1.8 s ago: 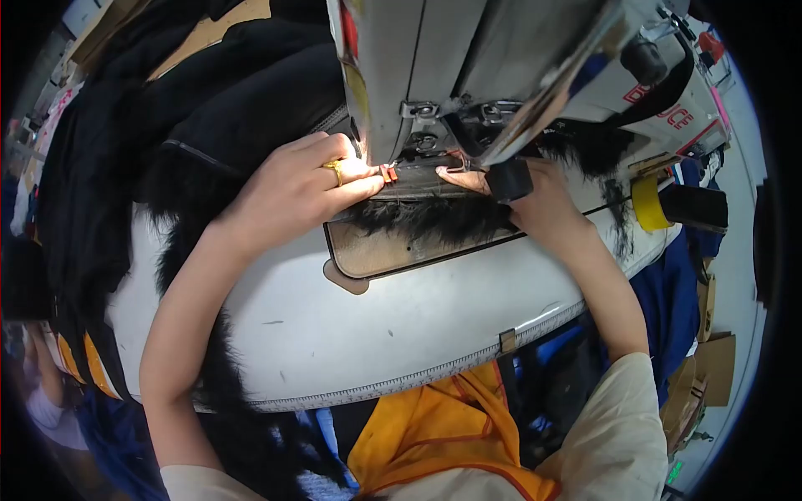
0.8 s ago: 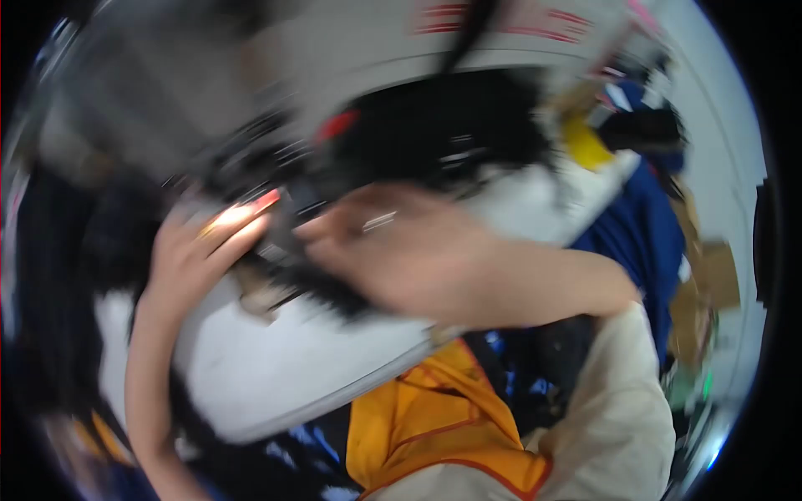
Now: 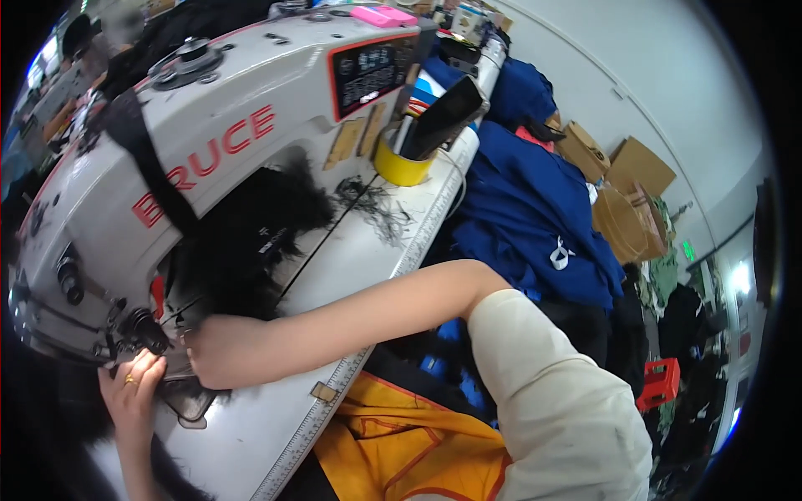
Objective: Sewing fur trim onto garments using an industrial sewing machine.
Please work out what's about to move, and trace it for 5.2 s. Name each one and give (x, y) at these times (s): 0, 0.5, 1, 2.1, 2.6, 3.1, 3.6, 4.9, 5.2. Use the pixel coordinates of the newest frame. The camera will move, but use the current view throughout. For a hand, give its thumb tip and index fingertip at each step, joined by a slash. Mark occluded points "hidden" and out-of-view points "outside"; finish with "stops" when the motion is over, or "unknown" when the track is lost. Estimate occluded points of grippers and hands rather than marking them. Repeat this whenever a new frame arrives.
black garment with fur trim: (182, 326) (141, 338) (139, 343) (157, 354) (160, 358) (161, 355) (142, 345) (179, 362) (177, 362)
left hand: (153, 377)/(156, 361) (169, 380)/(168, 366) (173, 372)/(172, 352) (177, 382)/(173, 363) (176, 389)/(174, 372) (178, 386)/(173, 362) (176, 376)/(175, 354) (188, 395)/(187, 378) (205, 400)/(202, 380)
right hand: (224, 367)/(219, 355) (252, 342)/(209, 343) (248, 306)/(208, 318) (279, 347)/(229, 344) (263, 346)/(213, 347) (253, 326)/(208, 333) (256, 305)/(213, 314) (289, 323)/(240, 325) (289, 364)/(236, 353)

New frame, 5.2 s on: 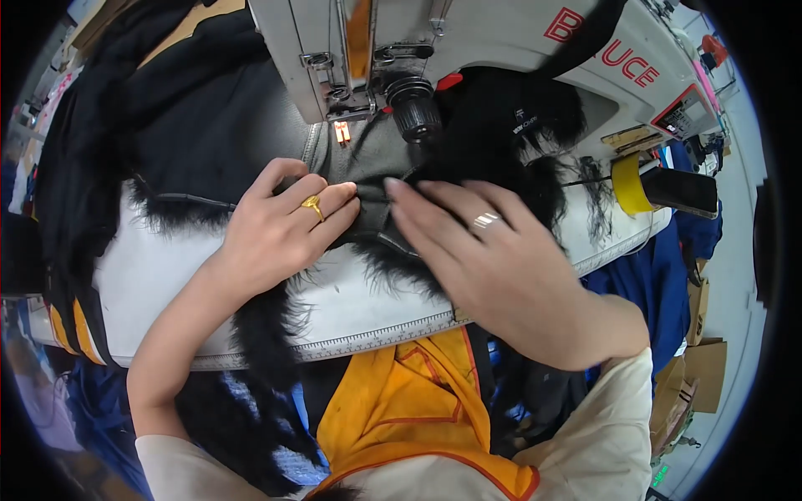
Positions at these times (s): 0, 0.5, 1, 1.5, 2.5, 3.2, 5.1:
black garment with fur trim: (345, 163) (333, 154) (312, 125) (311, 122) (337, 158) (308, 139) (336, 158)
left hand: (332, 219)/(352, 199) (315, 206)/(332, 185) (326, 181)/(343, 159) (319, 170)/(335, 152) (311, 198)/(326, 185) (313, 204)/(338, 188) (323, 222)/(343, 195)
right hand: (462, 257)/(424, 205) (426, 212)/(382, 184) (445, 163)/(423, 150) (443, 157)/(426, 151) (427, 202)/(389, 166) (419, 191)/(381, 166) (457, 203)/(407, 163)

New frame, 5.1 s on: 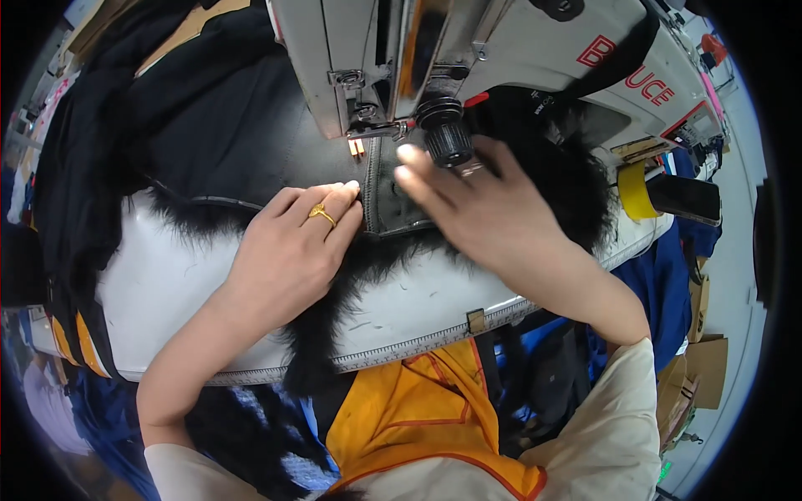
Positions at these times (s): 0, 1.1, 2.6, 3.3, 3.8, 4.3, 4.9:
black garment with fur trim: (345, 170) (336, 166) (325, 132) (345, 168) (330, 164) (317, 154) (319, 132)
left hand: (333, 236)/(353, 208) (320, 237)/(342, 207) (330, 191)/(337, 180) (323, 238)/(343, 199) (298, 230)/(333, 195) (300, 229)/(337, 193) (318, 205)/(345, 178)
right hand: (465, 213)/(416, 175) (451, 189)/(414, 169) (458, 142)/(452, 136) (483, 172)/(433, 146) (407, 207)/(367, 187) (408, 202)/(370, 177) (432, 168)/(405, 159)

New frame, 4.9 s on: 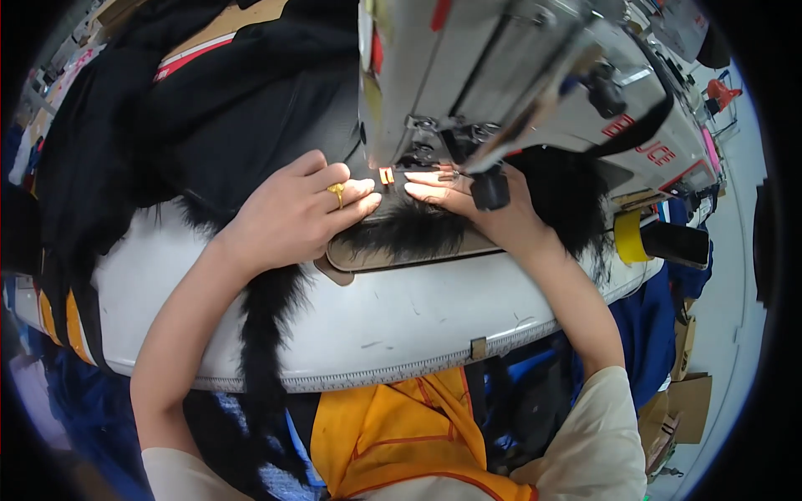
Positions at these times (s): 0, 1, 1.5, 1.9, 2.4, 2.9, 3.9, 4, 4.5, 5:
black garment with fur trim: (345, 153) (344, 152) (353, 162) (346, 151) (342, 144) (347, 153) (355, 198) (355, 194) (335, 153) (338, 154)
left hand: (337, 224)/(366, 201) (326, 201)/(350, 193) (335, 219)/(356, 202) (335, 216)/(351, 204) (350, 199)/(367, 192) (337, 208)/(359, 188) (318, 245)/(333, 230) (326, 243)/(341, 225) (354, 206)/(368, 194) (356, 200)/(363, 197)
right hand: (445, 200)/(422, 189) (445, 187)/(426, 180) (477, 222)/(445, 200) (476, 208)/(469, 196) (496, 184)/(470, 168) (488, 185)/(458, 166) (441, 236)/(410, 211) (443, 233)/(408, 211) (483, 190)/(471, 176) (474, 200)/(463, 180)

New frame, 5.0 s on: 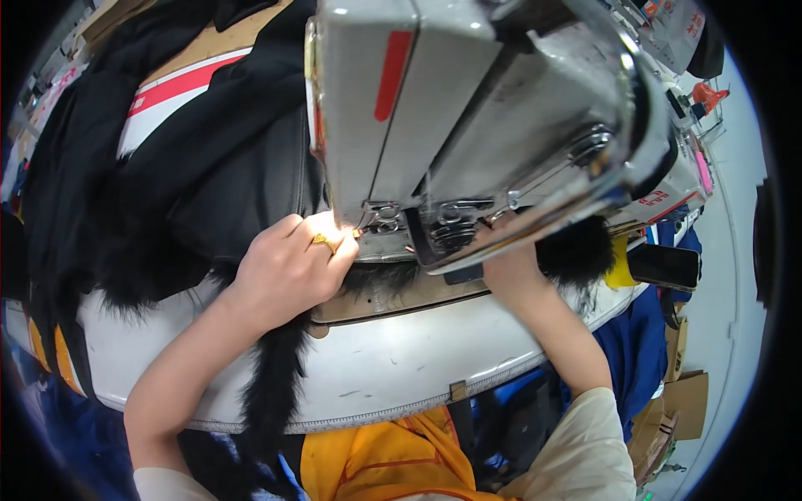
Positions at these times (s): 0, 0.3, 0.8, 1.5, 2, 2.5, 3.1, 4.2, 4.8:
black garment with fur trim: (313, 198) (314, 197) (359, 260) (318, 201) (314, 192) (314, 191) (340, 232) (321, 197) (320, 198)
left hand: (333, 246)/(339, 243) (313, 270)/(329, 248) (294, 317)/(317, 294) (320, 268)/(343, 248) (339, 250)/(345, 240) (332, 251)/(345, 240) (318, 290)/(343, 270) (337, 254)/(355, 241) (326, 255)/(345, 236)
right hand: (456, 241)/(444, 222) (460, 238)/(441, 214) (489, 320)/(457, 284) (441, 246)/(430, 234) (449, 241)/(447, 235) (447, 236)/(442, 226) (475, 258)/(446, 240) (449, 241)/(441, 229) (446, 233)/(429, 216)

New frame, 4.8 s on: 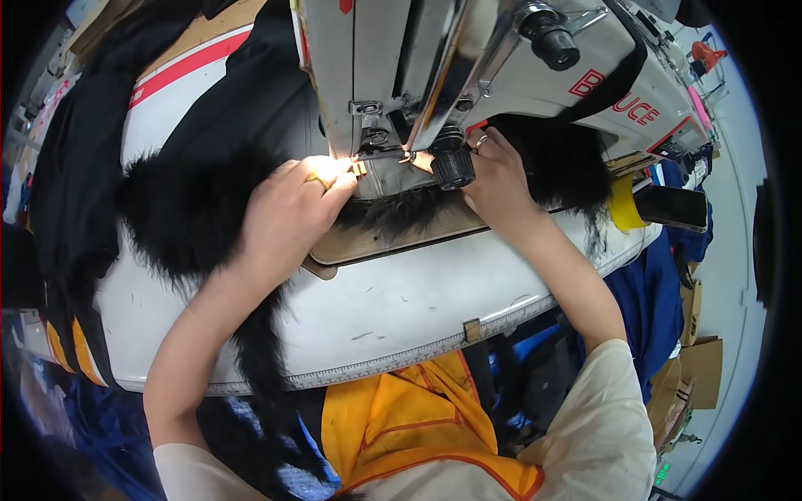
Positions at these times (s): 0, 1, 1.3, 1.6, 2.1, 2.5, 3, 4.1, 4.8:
black garment with fur trim: (320, 148) (346, 184) (342, 179) (344, 187) (324, 152) (323, 149) (350, 181) (367, 192) (373, 195)
left hand: (329, 201)/(346, 181) (321, 222)/(335, 202) (328, 252)/(352, 220) (312, 250)/(326, 227) (340, 204)/(353, 187) (330, 208)/(356, 180) (314, 224)/(332, 188) (329, 223)/(341, 195) (333, 226)/(350, 192)
right hand: (446, 174)/(427, 157) (425, 209)/(379, 190) (413, 221)/(381, 200) (419, 210)/(386, 192) (434, 178)/(447, 174) (431, 167)/(441, 164) (430, 166)/(426, 154) (431, 203)/(394, 178) (446, 199)/(426, 183)

